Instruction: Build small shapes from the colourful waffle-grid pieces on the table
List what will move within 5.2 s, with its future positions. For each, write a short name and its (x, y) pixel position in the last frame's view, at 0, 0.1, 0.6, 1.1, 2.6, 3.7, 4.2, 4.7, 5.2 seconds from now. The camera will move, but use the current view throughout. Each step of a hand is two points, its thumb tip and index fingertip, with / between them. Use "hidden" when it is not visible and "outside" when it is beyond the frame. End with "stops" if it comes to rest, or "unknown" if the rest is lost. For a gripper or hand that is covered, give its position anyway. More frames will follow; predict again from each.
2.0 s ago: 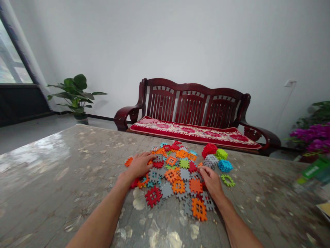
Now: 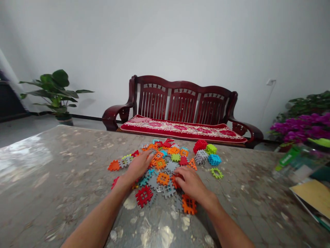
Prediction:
left hand: (151, 155)/(153, 152) (143, 150)/(144, 148) (124, 153)/(126, 155) (128, 154)/(128, 162) (128, 155)/(130, 156) stops
right hand: (178, 179)/(173, 176) (183, 173)/(177, 170) (190, 166)/(187, 164) (190, 166)/(188, 164) (192, 165)/(189, 162) (188, 168)/(185, 166) (188, 168)/(186, 164) (187, 168)/(185, 165) (181, 170)/(178, 163)

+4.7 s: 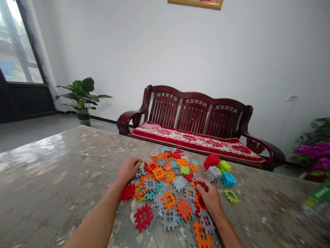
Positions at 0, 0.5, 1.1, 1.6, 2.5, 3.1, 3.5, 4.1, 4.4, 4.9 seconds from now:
solid grey waffle piece: (179, 183) (179, 183) (178, 185) (179, 184) (195, 179) (218, 170) stops
right hand: (198, 185)/(196, 181) (192, 186)/(188, 178) (184, 192)/(177, 180) (184, 190)/(179, 181) (198, 184)/(199, 173) (220, 175)/(224, 169) (219, 174)/(222, 168) (198, 179)/(195, 171) (185, 191)/(178, 175) (184, 190)/(179, 173)

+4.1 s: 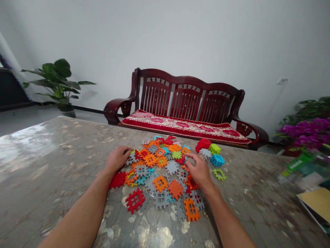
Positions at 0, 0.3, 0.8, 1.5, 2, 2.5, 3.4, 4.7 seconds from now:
solid grey waffle piece: (172, 167) (172, 167) (172, 167) (207, 151) stops
grey window waffle piece: (183, 175) (183, 175) (183, 175) (183, 175) (183, 175) (182, 174) (200, 171) hidden
orange open-frame waffle piece: (192, 182) (192, 182) (192, 182) (192, 182) (192, 182) (197, 184) (204, 187) hidden
right hand: (189, 162)/(186, 155) (177, 173)/(170, 160) (175, 173)/(171, 158) (206, 153)/(214, 144) (190, 158)/(185, 154) (186, 181)/(178, 169) (206, 178)/(206, 179) (191, 179)/(190, 167)

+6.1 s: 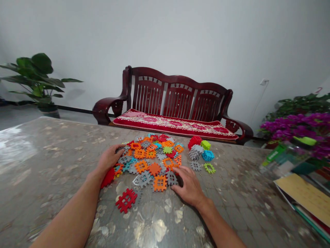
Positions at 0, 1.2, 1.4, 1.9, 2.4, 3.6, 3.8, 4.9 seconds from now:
red window waffle piece: (126, 200) (126, 200) (126, 200) (126, 200) (126, 200) (126, 200) (129, 191) hidden
left hand: (123, 150)/(125, 146) (123, 150)/(125, 146) (123, 150)/(125, 146) (123, 150)/(125, 146) (124, 150)/(125, 146) (116, 150)/(120, 148) (118, 151)/(121, 150) (120, 156)/(125, 154)
right hand: (175, 186)/(172, 169) (196, 169)/(195, 164) (197, 169)/(195, 166) (186, 175)/(183, 169) (166, 188)/(159, 177) (126, 212)/(128, 197) (133, 201)/(132, 194) (162, 166)/(163, 164)

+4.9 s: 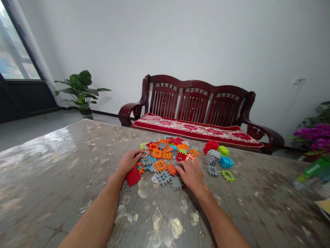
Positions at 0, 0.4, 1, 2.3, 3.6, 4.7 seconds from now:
grey window waffle piece: hidden (178, 165) (178, 163) (213, 168) (213, 167) hidden
grey window waffle piece: (164, 178) (164, 178) (164, 178) (164, 178) (164, 181) (215, 166)
left hand: (141, 154)/(144, 153) (142, 154)/(144, 153) (145, 152)/(145, 146) (146, 153)/(147, 149) stops
right hand: (177, 167)/(178, 165) (179, 169)/(179, 164) (180, 168)/(179, 156) (216, 175)/(217, 164) (165, 189)/(162, 178) (214, 172)/(218, 159)

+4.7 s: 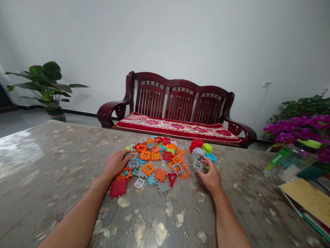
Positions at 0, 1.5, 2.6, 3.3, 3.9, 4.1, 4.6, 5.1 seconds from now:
grey window waffle piece: (177, 169) (179, 169) (199, 163) (198, 164) stops
right hand: (199, 169)/(203, 157) (179, 173)/(178, 161) (196, 166)/(204, 158) (181, 168)/(179, 160) (174, 174)/(169, 167) (171, 176)/(165, 171) (163, 186)/(162, 170) (169, 177)/(165, 168)

